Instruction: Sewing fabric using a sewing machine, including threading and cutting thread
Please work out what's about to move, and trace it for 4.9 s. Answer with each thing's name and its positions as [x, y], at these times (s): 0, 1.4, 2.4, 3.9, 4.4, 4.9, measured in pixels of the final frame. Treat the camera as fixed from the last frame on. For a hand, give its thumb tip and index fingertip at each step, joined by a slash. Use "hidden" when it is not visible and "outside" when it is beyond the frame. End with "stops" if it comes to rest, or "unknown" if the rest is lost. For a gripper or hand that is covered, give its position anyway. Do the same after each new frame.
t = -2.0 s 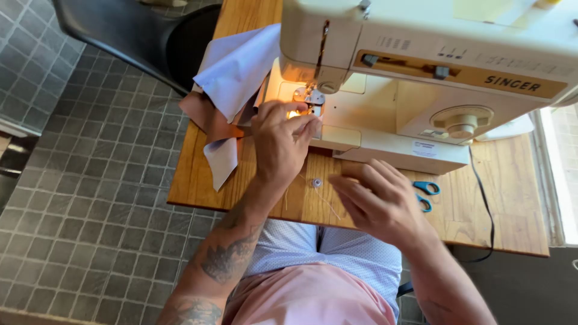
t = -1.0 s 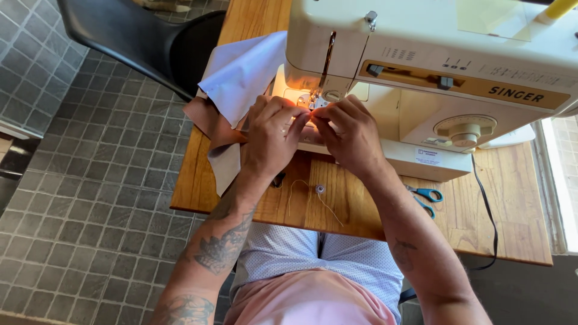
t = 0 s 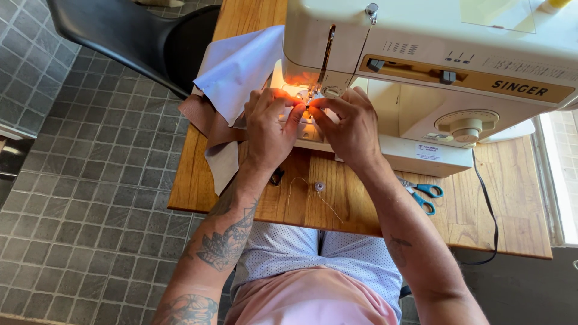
thin yellow sewing thread: [307, 104] hidden hidden [317, 111] [307, 114] [306, 110]
left hand: [304, 104]/[297, 108] [295, 97]/[295, 96] [295, 103]/[304, 94] [346, 300]/[368, 297] [311, 126]/[301, 102] [305, 108]/[301, 108]
right hand: [317, 109]/[318, 106] [328, 105]/[330, 114] [313, 108]/[316, 112] [320, 115]/[322, 119] [308, 117]/[309, 116] [307, 113]/[308, 115]

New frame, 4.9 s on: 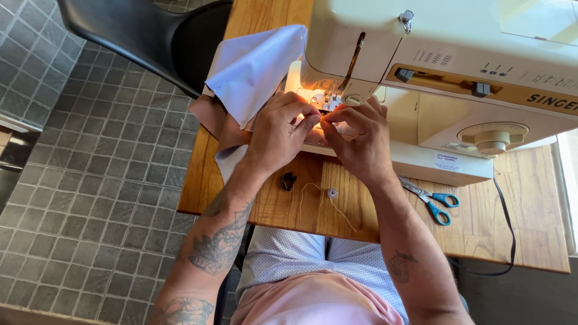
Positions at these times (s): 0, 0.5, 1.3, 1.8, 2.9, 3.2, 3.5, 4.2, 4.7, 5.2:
left hand: [321, 114]/[317, 114] [304, 103]/[302, 112] [305, 105]/[306, 115] [305, 105]/[305, 114] [305, 105]/[304, 115] [305, 104]/[303, 115] [305, 104]/[303, 115] [304, 104]/[302, 115] [305, 103]/[302, 116] [321, 116]/[317, 106]
right hand: [323, 119]/[324, 121] [339, 116]/[342, 121] [334, 115]/[336, 123] [333, 112]/[339, 120] [335, 110]/[337, 119] [334, 114]/[336, 120] [333, 112]/[337, 118] [336, 113]/[339, 117] [338, 110]/[341, 118] [331, 120]/[333, 119]

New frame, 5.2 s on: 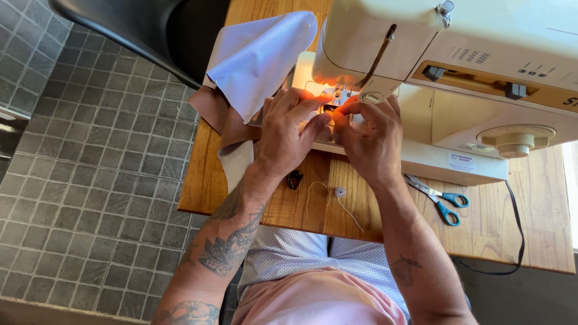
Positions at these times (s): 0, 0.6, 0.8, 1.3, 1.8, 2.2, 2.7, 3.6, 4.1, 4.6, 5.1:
left hand: [333, 114]/[329, 103] [330, 113]/[326, 114] [329, 112]/[326, 114] [321, 109]/[317, 113] [316, 108]/[314, 110] [317, 108]/[314, 109] [318, 108]/[315, 109] [316, 106]/[314, 109] [316, 107]/[313, 109] [317, 107]/[314, 108] [319, 105]/[315, 105]
right hand: [341, 117]/[344, 116] [329, 117]/[335, 112] [329, 115]/[333, 114] [343, 105]/[348, 112] [344, 108]/[345, 111] [346, 106]/[346, 112] [346, 104]/[346, 111] [347, 103]/[346, 110] [345, 104]/[345, 111] [344, 103]/[346, 113] [341, 97]/[342, 112]

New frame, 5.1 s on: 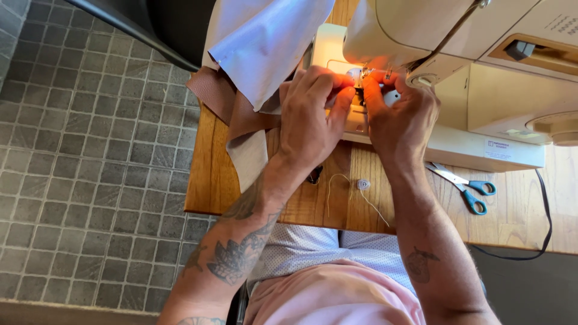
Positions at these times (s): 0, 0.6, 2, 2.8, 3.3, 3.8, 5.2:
small clear bobbin: [363, 184] [363, 184] [363, 184] [368, 187] [418, 184] [405, 198] hidden
black bobbin case: [314, 175] [314, 175] [314, 175] [314, 175] [314, 175] [343, 185] [395, 192]
left hand: [351, 89]/[347, 89] [366, 73]/[357, 84] [322, 54]/[321, 62] [327, 81]/[329, 78] [318, 150]/[312, 149] [351, 196]/[343, 180] [393, 214]/[396, 207]
right hand: [372, 79]/[373, 96] [371, 85]/[381, 100] [420, 117]/[416, 120] [372, 196]/[374, 181] [416, 196]/[427, 176] [401, 206]/[408, 185] [408, 201]/[407, 195]

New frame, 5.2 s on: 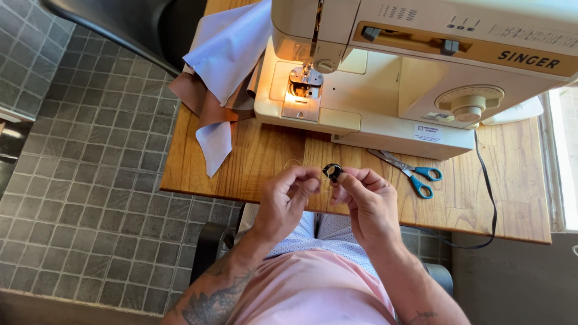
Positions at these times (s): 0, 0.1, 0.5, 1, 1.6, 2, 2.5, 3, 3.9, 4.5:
black bobbin case: [332, 172] [331, 175] [319, 178] [322, 187] [321, 189] [306, 176] [299, 167] [298, 163] [290, 103] [293, 83]
left hand: [316, 183]/[322, 179] [323, 186]/[327, 166] [322, 188]/[327, 165] [326, 197]/[328, 169] [325, 199]/[326, 175] [308, 182]/[310, 159] [299, 179]/[299, 159] [302, 177]/[295, 158] [299, 119]/[294, 116] [300, 103]/[295, 88]
right hand: [340, 177]/[341, 173] [338, 179]/[337, 177] [336, 184]/[337, 180] [325, 193]/[324, 189] [329, 191]/[327, 195] [355, 192]/[353, 195] [413, 177]/[419, 173] [343, 177]/[344, 170] [294, 122]/[291, 113] [305, 94]/[303, 93]

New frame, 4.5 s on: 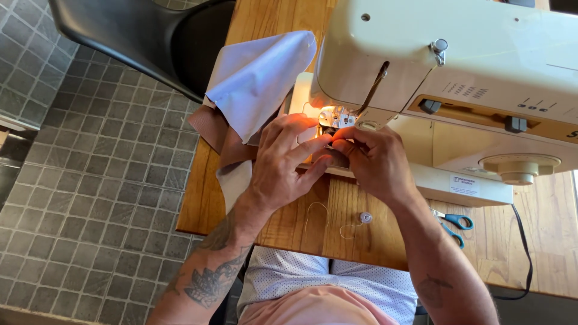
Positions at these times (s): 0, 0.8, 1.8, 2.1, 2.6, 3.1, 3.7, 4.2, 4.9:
left hand: [333, 155]/[328, 139] [329, 153]/[322, 137] [325, 150]/[325, 131] [324, 151]/[326, 132] [324, 153]/[329, 133] [330, 190]/[334, 175] [348, 196]/[351, 192] [315, 150]/[313, 149] [314, 151]/[314, 152]
right hand: [335, 141]/[333, 139] [339, 140]/[338, 134] [345, 155]/[336, 150] [344, 155]/[337, 150] [354, 167]/[346, 156] [373, 231]/[376, 213] [347, 181]/[349, 171] [332, 142]/[334, 137] [339, 145]/[339, 147]

